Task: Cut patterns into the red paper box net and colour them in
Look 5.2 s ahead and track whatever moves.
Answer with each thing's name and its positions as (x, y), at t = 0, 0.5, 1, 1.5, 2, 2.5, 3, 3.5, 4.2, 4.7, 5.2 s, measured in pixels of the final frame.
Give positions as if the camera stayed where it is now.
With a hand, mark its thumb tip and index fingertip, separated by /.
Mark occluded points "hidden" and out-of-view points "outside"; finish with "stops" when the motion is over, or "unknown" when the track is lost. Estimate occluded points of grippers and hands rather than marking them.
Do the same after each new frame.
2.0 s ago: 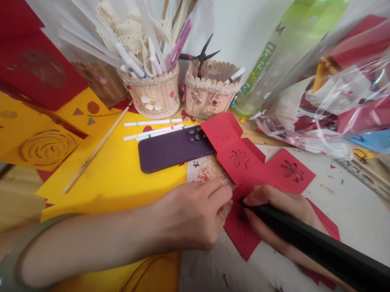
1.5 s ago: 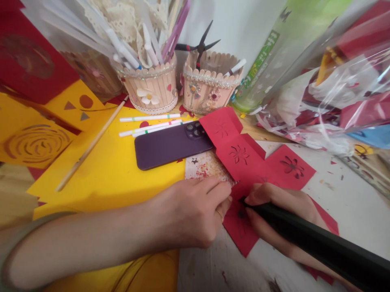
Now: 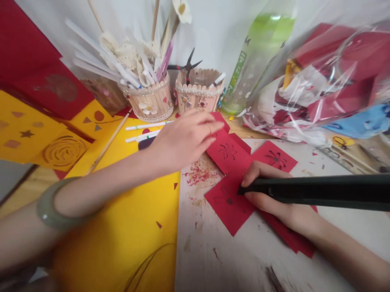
red paper box net: (245, 176) (246, 173) (236, 167) (223, 160) (222, 159) stops
black craft knife: (320, 191) (371, 197) (366, 207) (326, 196) (304, 203) (301, 206) (305, 209) (306, 208) (306, 191) (299, 196) (295, 194)
left hand: (214, 139)/(221, 130) (209, 121)/(223, 102) unknown
right hand: (246, 191)/(249, 190) (247, 194)/(249, 192) (246, 184)/(246, 181) (248, 184)/(250, 183) (244, 187)/(246, 188) (245, 188)/(245, 189) (248, 191)/(250, 193) (249, 191)/(251, 194) (246, 177)/(247, 177) (243, 181)/(243, 180) (242, 180)/(243, 179)

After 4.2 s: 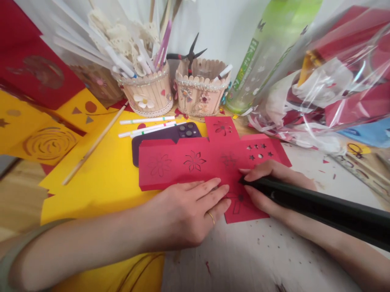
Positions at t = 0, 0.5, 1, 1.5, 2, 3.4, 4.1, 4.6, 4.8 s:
red paper box net: (221, 161) (221, 161) (220, 161) (219, 161) (219, 160) (220, 161) (238, 181) (239, 194) (235, 195)
black craft knife: (318, 208) (309, 212) (303, 209) (303, 217) (301, 217) (306, 218) (377, 218) (365, 263) (357, 220)
left hand: (217, 214)/(228, 202) (217, 211)/(228, 201) (217, 210)/(227, 201) (217, 211)/(229, 200) (218, 210)/(228, 199) (217, 209)/(229, 200) (207, 206)/(214, 209) (212, 217)/(219, 173) (207, 216)/(217, 174)
right hand: (247, 184)/(248, 183) (243, 187)/(243, 186) (242, 187)/(244, 185) (243, 187)/(244, 187) (246, 191)/(249, 193) (249, 202)/(252, 201) (284, 197)/(289, 197) (259, 228)/(258, 221) (250, 205)/(257, 201)

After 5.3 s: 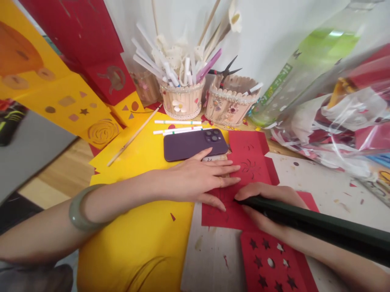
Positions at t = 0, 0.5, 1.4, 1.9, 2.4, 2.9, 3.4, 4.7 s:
red paper box net: (253, 198) (254, 198) (254, 198) (254, 199) (255, 199) (257, 201) (252, 200) (264, 179)
black craft knife: (318, 225) (313, 225) (310, 228) (315, 236) (316, 236) (358, 196) (370, 182) hidden
left hand: (226, 208)/(241, 180) (226, 208)/(239, 180) (224, 208)/(240, 183) (223, 209)/(240, 190) (223, 210)/(240, 190) (225, 207)/(241, 186) (242, 145)/(257, 124) (212, 118)/(211, 107)
right hand: (245, 203)/(238, 202) (244, 204)/(237, 204) (245, 206)/(237, 206) (250, 210)/(243, 212) (251, 212)/(245, 213) (267, 192)/(267, 185) (284, 204)/(273, 197) outside/(381, 194)

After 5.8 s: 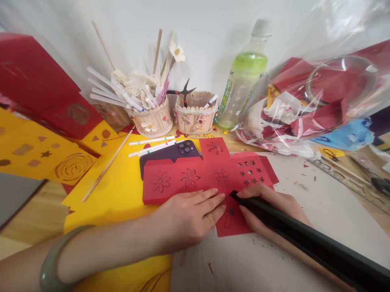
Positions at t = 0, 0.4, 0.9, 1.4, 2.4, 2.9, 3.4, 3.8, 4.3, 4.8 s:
red paper box net: (214, 178) (215, 177) (214, 177) (214, 177) (215, 177) (215, 177) (215, 177) (214, 177) (213, 188) (208, 188)
black craft knife: (311, 241) (295, 235) (285, 235) (281, 234) (287, 240) (289, 240) (294, 210) (302, 207) (338, 206) (351, 206)
left hand: (212, 216)/(224, 207) (213, 217)/(225, 208) (214, 216)/(225, 207) (213, 215)/(224, 207) (213, 215)/(224, 206) (215, 214)/(225, 205) (212, 214)/(224, 208) (214, 217)/(223, 206) (226, 236)/(243, 235) (232, 212)/(239, 188)
right hand: (244, 204)/(242, 200) (243, 204)/(240, 201) (243, 207)/(239, 202) (243, 209)/(241, 205) (247, 215)/(245, 211) (249, 218)/(246, 214) (254, 197)/(257, 190) (249, 202)/(248, 196) (260, 195)/(262, 186) (268, 186)/(267, 180)

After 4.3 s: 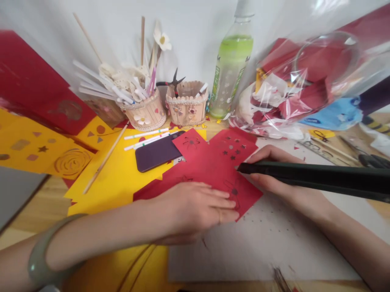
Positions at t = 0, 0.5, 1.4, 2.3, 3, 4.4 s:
black craft knife: (317, 176) (328, 173) (294, 198) (283, 201) hidden (286, 198)
left hand: (218, 213)/(234, 211) (226, 195)/(232, 172) (232, 191)/(233, 170) stops
right hand: (249, 174)/(251, 166) (256, 165)/(256, 160) (249, 181)/(250, 177) (251, 186)/(251, 183) unknown

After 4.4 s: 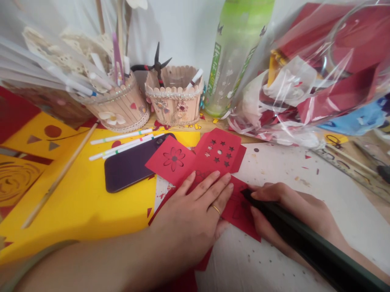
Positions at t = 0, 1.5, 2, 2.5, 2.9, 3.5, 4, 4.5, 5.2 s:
red paper box net: (197, 189) (198, 188) (200, 188) (224, 188) stops
black craft knife: (311, 246) (310, 246) (333, 214) (346, 264) (327, 267) (320, 272) (304, 281) (307, 283) outside
left hand: (231, 219)/(233, 186) (230, 218)/(233, 186) (228, 220)/(234, 191) (204, 228)/(221, 237) (211, 225)/(222, 231) (206, 227)/(222, 231) (206, 229)/(222, 231) (205, 226)/(221, 231) (198, 205)/(218, 219)
right hand: (255, 204)/(255, 204) (261, 211)/(261, 211) (279, 196)/(279, 190) (270, 227)/(272, 229) (256, 233)/(257, 240) (256, 232)/(256, 241) (258, 241)/(255, 262) (262, 247)/(262, 264) (261, 245)/(264, 259)

